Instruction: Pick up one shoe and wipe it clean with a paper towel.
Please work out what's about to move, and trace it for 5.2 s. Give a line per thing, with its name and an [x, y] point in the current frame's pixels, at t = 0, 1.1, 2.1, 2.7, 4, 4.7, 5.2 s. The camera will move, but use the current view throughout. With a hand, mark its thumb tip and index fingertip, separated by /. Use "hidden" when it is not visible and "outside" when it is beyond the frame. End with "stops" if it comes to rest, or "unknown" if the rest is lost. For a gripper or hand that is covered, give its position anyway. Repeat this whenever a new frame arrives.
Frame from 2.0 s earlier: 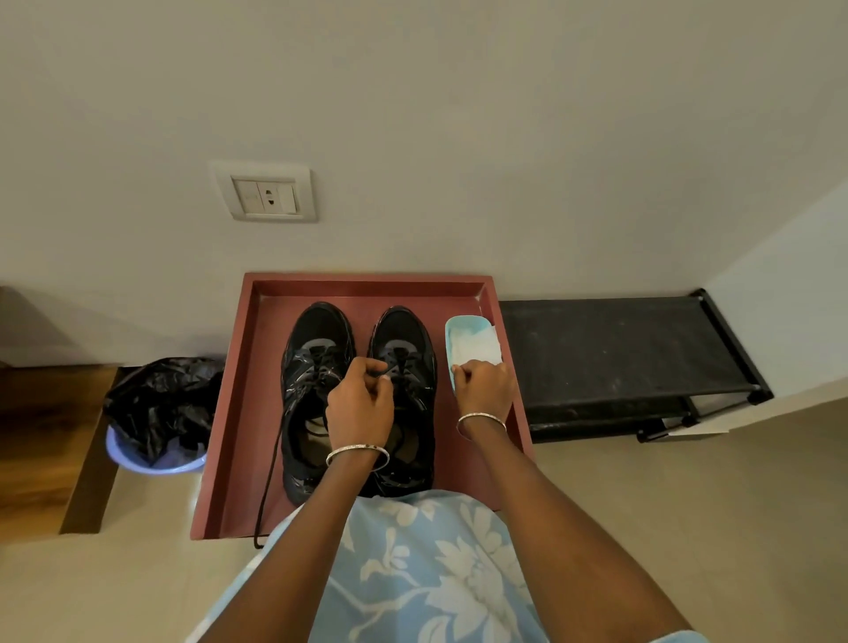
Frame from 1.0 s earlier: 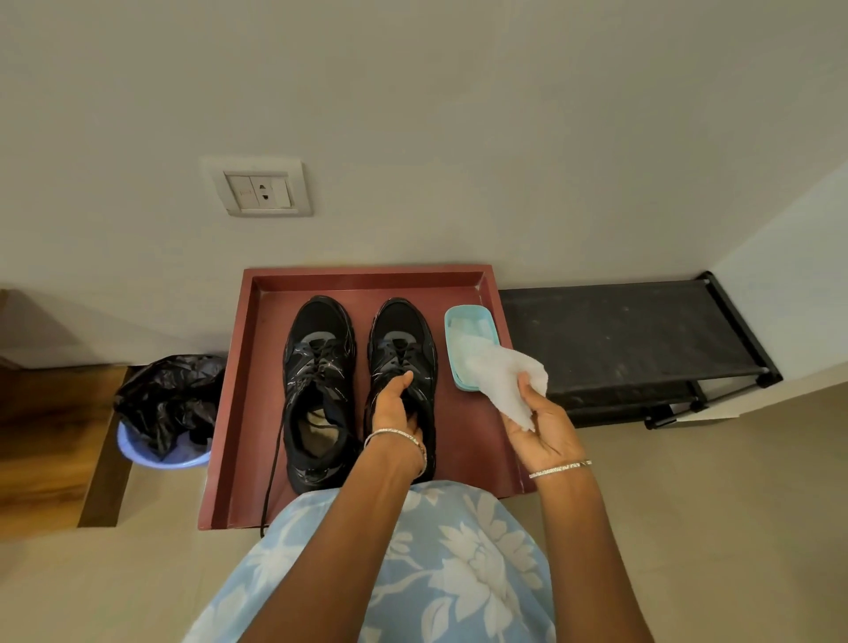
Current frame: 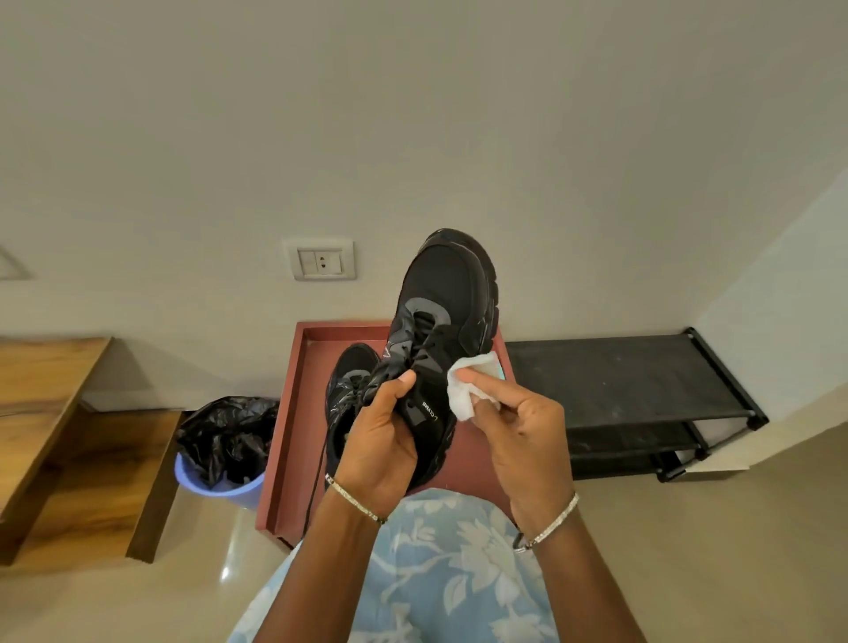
black lace-up sneaker: [424, 351] [365, 633] outside outside outside outside outside
white paper towel: [470, 381] outside outside outside [380, 574] [368, 583] [352, 578]
left hand: [414, 377]/[435, 366] outside/[418, 559] outside/[350, 611] outside outside/[375, 585] outside/[366, 597] outside/[360, 571]
right hand: [473, 396]/[463, 369] outside outside outside [400, 623]/[404, 573] outside/[374, 609] [391, 616]/[372, 572]

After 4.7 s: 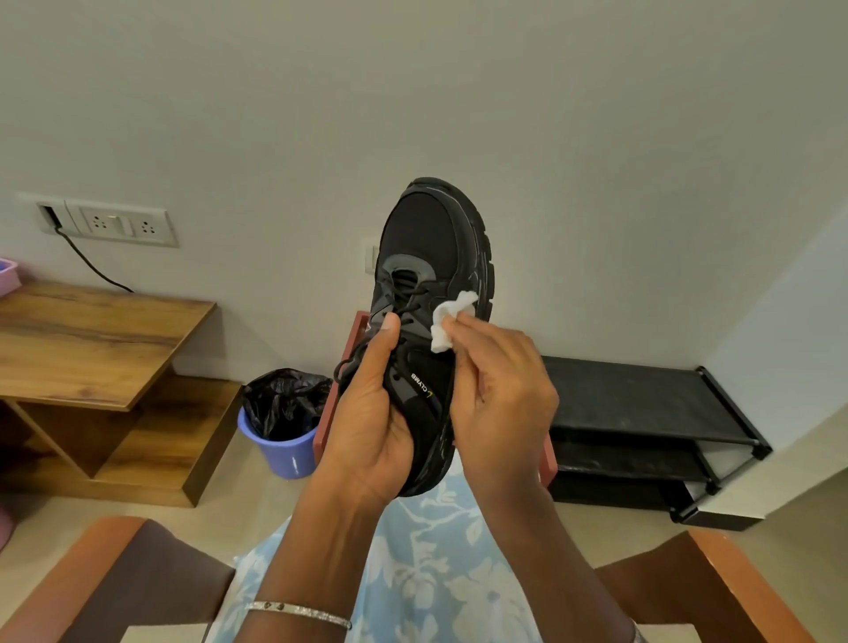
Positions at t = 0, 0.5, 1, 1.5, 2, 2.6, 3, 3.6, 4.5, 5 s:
black lace-up sneaker: [423, 334] [423, 331] [429, 340] [428, 341] [415, 340] [421, 341] [414, 337] [406, 351] [396, 346] [392, 350]
white paper towel: [450, 320] [441, 324] [423, 348] [416, 362] [428, 366] [443, 301] [464, 301] [418, 338] [427, 412] [439, 443]
left hand: [397, 324]/[449, 324] [405, 323]/[445, 322] [411, 328]/[447, 332] [406, 331]/[441, 334] [396, 330]/[435, 335] [406, 331]/[436, 326] [388, 321]/[431, 323] [402, 345]/[436, 338] [360, 334]/[412, 326] [401, 350]/[435, 343]
right hand: [459, 345]/[454, 325] [459, 338]/[456, 304] [449, 360]/[441, 336] [442, 366]/[432, 346] [448, 365]/[444, 343] [457, 311]/[451, 292] [475, 312]/[465, 293] [434, 352]/[419, 338] [432, 407]/[423, 392] [444, 422]/[434, 411]

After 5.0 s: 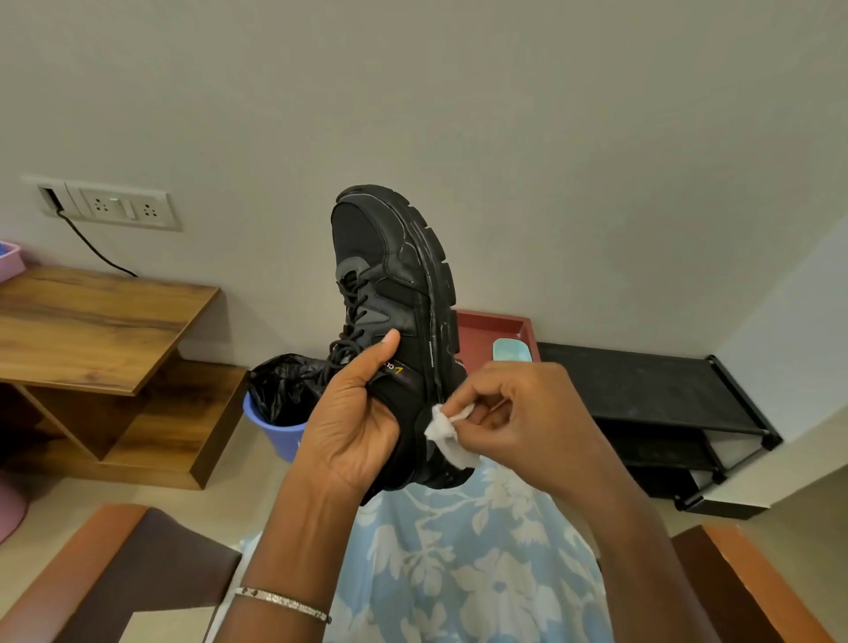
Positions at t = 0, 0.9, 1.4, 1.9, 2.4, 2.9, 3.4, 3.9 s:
black lace-up sneaker: [400, 338] [399, 348] [403, 348] [398, 352] [379, 353] [374, 354] [372, 353] [396, 360]
white paper towel: [448, 435] [457, 400] [447, 352] [435, 414] [416, 424] [432, 416] [447, 393] [449, 382]
left hand: [409, 339]/[445, 331] [401, 345]/[432, 333] [400, 343]/[438, 333] [398, 343]/[436, 335] [375, 334]/[410, 324] [373, 332]/[407, 319] [372, 333]/[400, 323] [400, 349]/[429, 333]
right hand: [453, 413]/[444, 402] [472, 395]/[457, 385] [456, 366]/[448, 351] [445, 405]/[435, 402] [421, 429]/[425, 414] [444, 418]/[425, 406] [458, 399]/[444, 382] [458, 374]/[444, 355]

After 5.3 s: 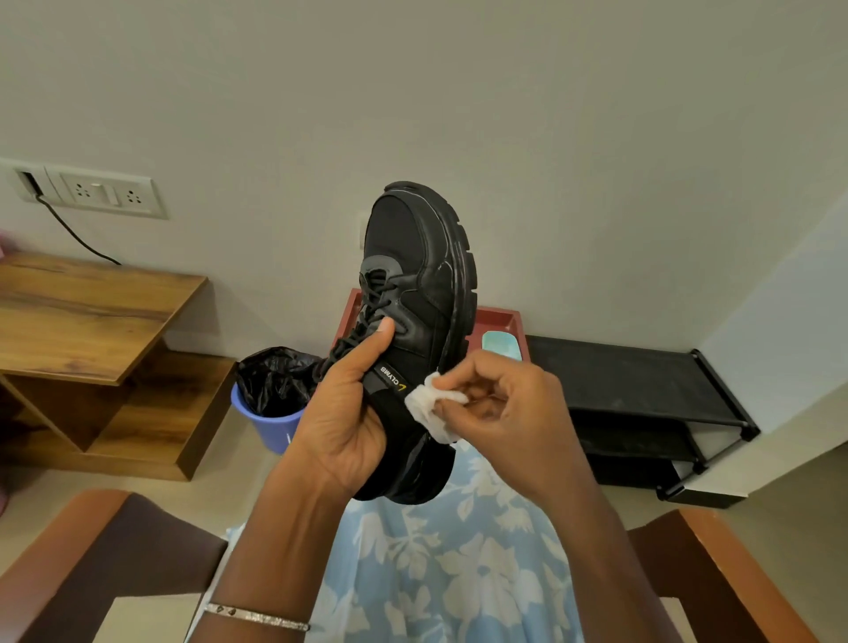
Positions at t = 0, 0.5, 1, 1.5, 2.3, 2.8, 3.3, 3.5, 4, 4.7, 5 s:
black lace-up sneaker: [411, 342] [416, 356] [419, 361] [423, 369] [418, 366] [420, 366] [416, 366] [413, 360] [420, 368] [414, 369] [409, 365]
white paper towel: [432, 406] [446, 371] [461, 355] [485, 295] [469, 330] [481, 304] [473, 311] [447, 338] [481, 327] [458, 341] [465, 301]
left hand: [403, 329]/[443, 333] [410, 333]/[446, 332] [407, 334]/[442, 329] [412, 342]/[443, 339] [403, 338]/[437, 346] [423, 342]/[445, 353] [414, 340]/[441, 345] [401, 329]/[445, 344] [400, 336]/[442, 344] [390, 337]/[436, 338] [396, 338]/[438, 338]
right hand: [443, 402]/[437, 388] [464, 371]/[455, 360] [479, 351]/[469, 340] [499, 300]/[489, 282] [481, 334]/[475, 320] [494, 322]/[493, 292] [475, 332]/[477, 304] [451, 366]/[453, 335] [490, 352]/[487, 328] [469, 371]/[467, 344] [486, 325]/[476, 290]

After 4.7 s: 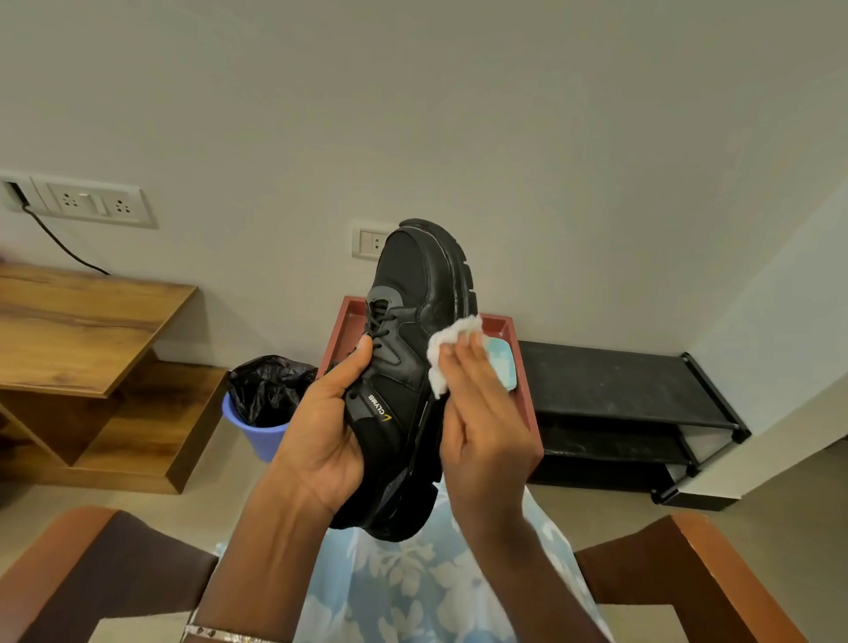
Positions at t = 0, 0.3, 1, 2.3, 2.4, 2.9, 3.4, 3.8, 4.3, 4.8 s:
black lace-up sneaker: [404, 377] [399, 372] [402, 380] [396, 383] [399, 378] [402, 386] [399, 379] [405, 377] [407, 376] [386, 377]
white paper towel: [448, 347] [454, 307] [460, 295] [475, 294] [467, 326] [482, 294] [468, 326] [475, 359] [485, 315] [490, 287]
left hand: [380, 344]/[426, 345] [386, 345]/[428, 345] [394, 349]/[430, 355] [393, 356]/[418, 366] [387, 353]/[418, 364] [396, 365]/[413, 365] [393, 359]/[406, 359] [398, 370]/[416, 361] [396, 353]/[429, 357] [398, 356]/[419, 360]
right hand: [460, 377]/[457, 350] [475, 331]/[466, 296] [475, 333]/[478, 281] [484, 321]/[490, 280] [467, 365]/[475, 326] [488, 317]/[498, 277] [467, 354]/[477, 310] [461, 398]/[473, 360] [482, 357]/[492, 313] [504, 311]/[513, 265]

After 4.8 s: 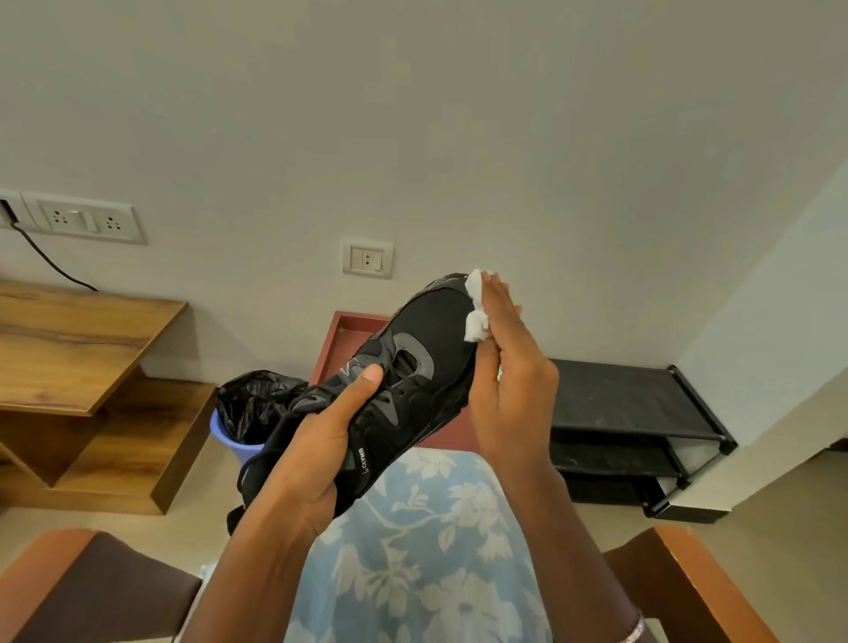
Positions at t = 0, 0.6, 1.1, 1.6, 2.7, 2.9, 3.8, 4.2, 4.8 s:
black lace-up sneaker: [374, 395] [362, 396] [358, 404] [352, 397] [346, 397] [350, 402] [343, 415] [349, 412] [342, 411]
white paper towel: [476, 306] [477, 314] [481, 326] [447, 370] [494, 344] [482, 340] [449, 355] [466, 347] [482, 347]
left hand: [385, 374]/[406, 378] [388, 381]/[406, 379] [389, 386]/[396, 382] [389, 384]/[398, 381] [423, 408]/[402, 384] [409, 394]/[403, 379] [423, 431]/[415, 400] [433, 422]/[418, 406] [422, 425]/[421, 405]
right hand: [489, 330]/[498, 285] [485, 335]/[499, 289] [483, 350]/[501, 306] [445, 407]/[454, 355] [505, 365]/[508, 325] [489, 368]/[487, 330] [472, 385]/[461, 358] [469, 388]/[457, 356] [481, 394]/[472, 355]

